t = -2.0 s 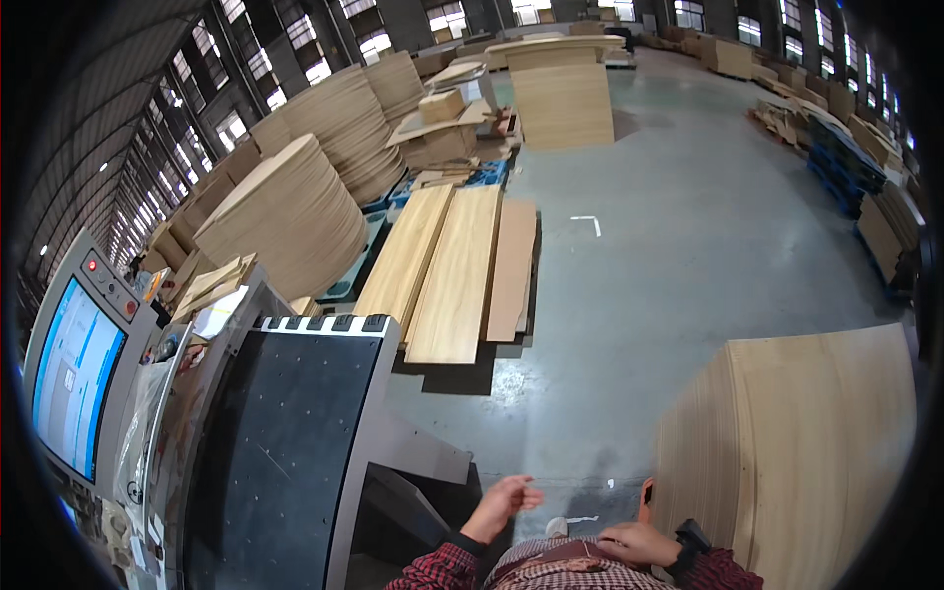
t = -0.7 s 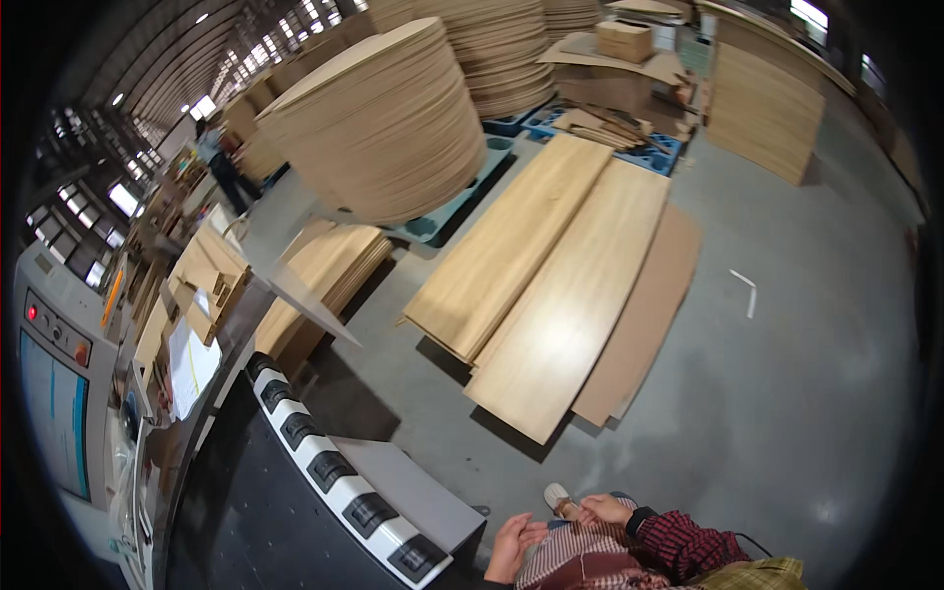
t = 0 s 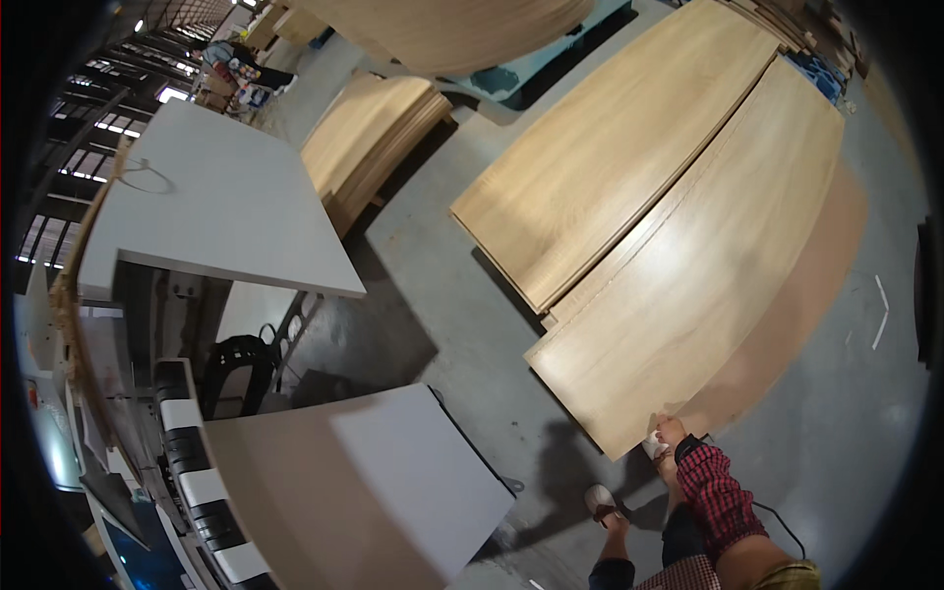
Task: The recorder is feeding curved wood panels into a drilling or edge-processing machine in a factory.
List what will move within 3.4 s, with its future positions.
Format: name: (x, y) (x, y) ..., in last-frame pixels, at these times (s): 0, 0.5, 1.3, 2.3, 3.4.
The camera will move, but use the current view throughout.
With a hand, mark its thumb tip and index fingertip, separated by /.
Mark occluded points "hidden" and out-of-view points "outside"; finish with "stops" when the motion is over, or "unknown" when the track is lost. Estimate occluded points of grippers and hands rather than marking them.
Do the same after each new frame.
long light wood panel with edge groove: (711, 270) (701, 286) (718, 373) (475, 485) outside
left hand: outside outside/(581, 588) outside outside outside
right hand: (659, 410)/(655, 424) (679, 416)/(666, 420) (713, 541)/(682, 549) (670, 518)/(651, 521) outside

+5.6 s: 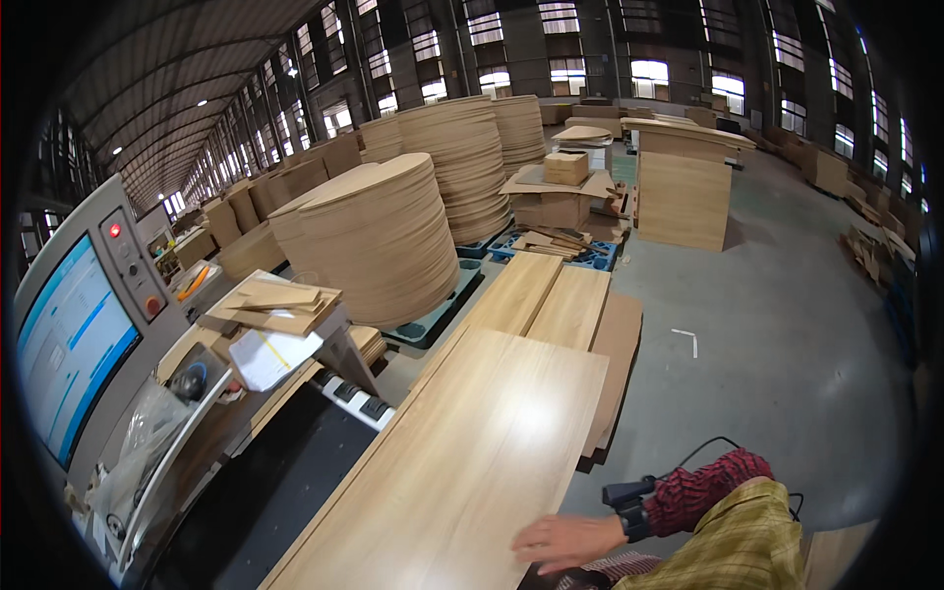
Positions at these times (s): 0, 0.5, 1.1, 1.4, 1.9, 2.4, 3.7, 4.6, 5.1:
long light wood panel with edge groove: (440, 494) (341, 579) outside hidden hidden hidden hidden hidden hidden
right hand: (543, 570)/(518, 557) outside outside outside unknown

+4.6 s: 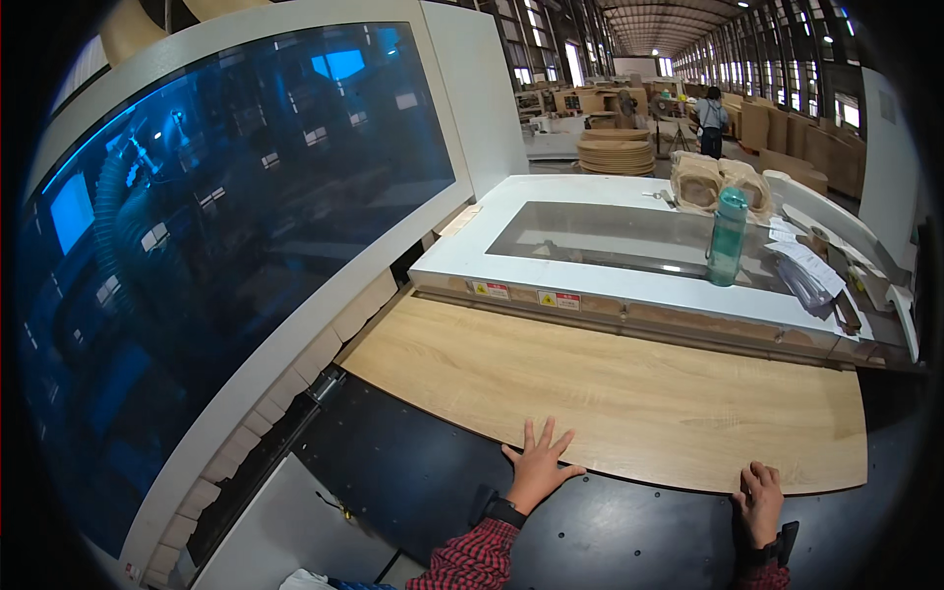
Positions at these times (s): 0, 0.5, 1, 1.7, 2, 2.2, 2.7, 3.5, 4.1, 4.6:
long light wood panel with edge groove: (608, 400) (606, 399) (606, 399) (650, 409) (736, 438) stops
left hand: (584, 471)/(570, 433) (585, 472)/(571, 434) (584, 471)/(572, 433) (579, 469)/(564, 434) (686, 553)/(690, 522) outside unknown
right hand: (737, 501)/(749, 473) (739, 501)/(753, 475) (739, 501)/(753, 475) (734, 495)/(749, 481) (713, 568)/(721, 555) unknown

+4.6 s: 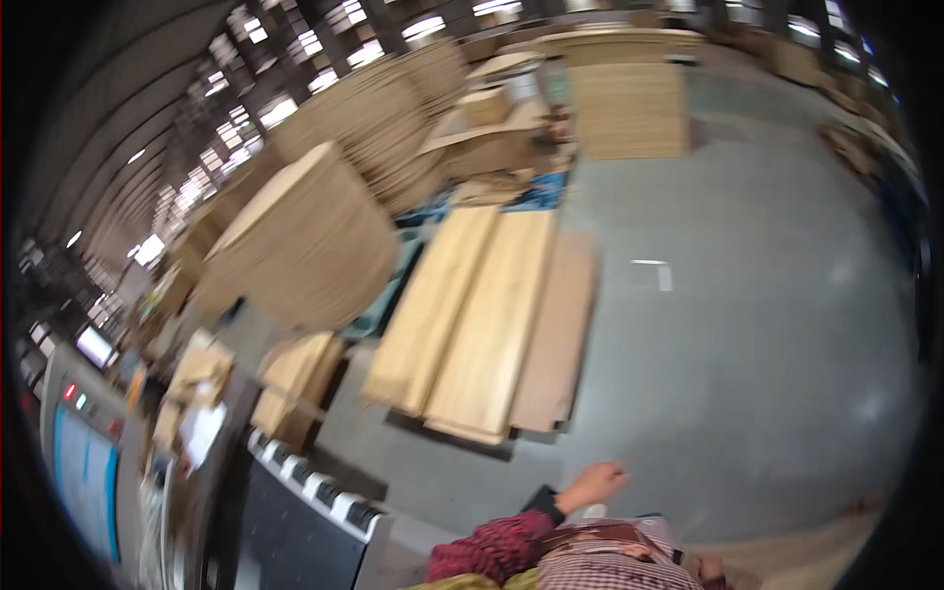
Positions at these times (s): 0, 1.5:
left hand: (628, 477)/(629, 462) (592, 319)/(585, 321)
right hand: (695, 559)/(698, 556) (681, 318)/(681, 326)

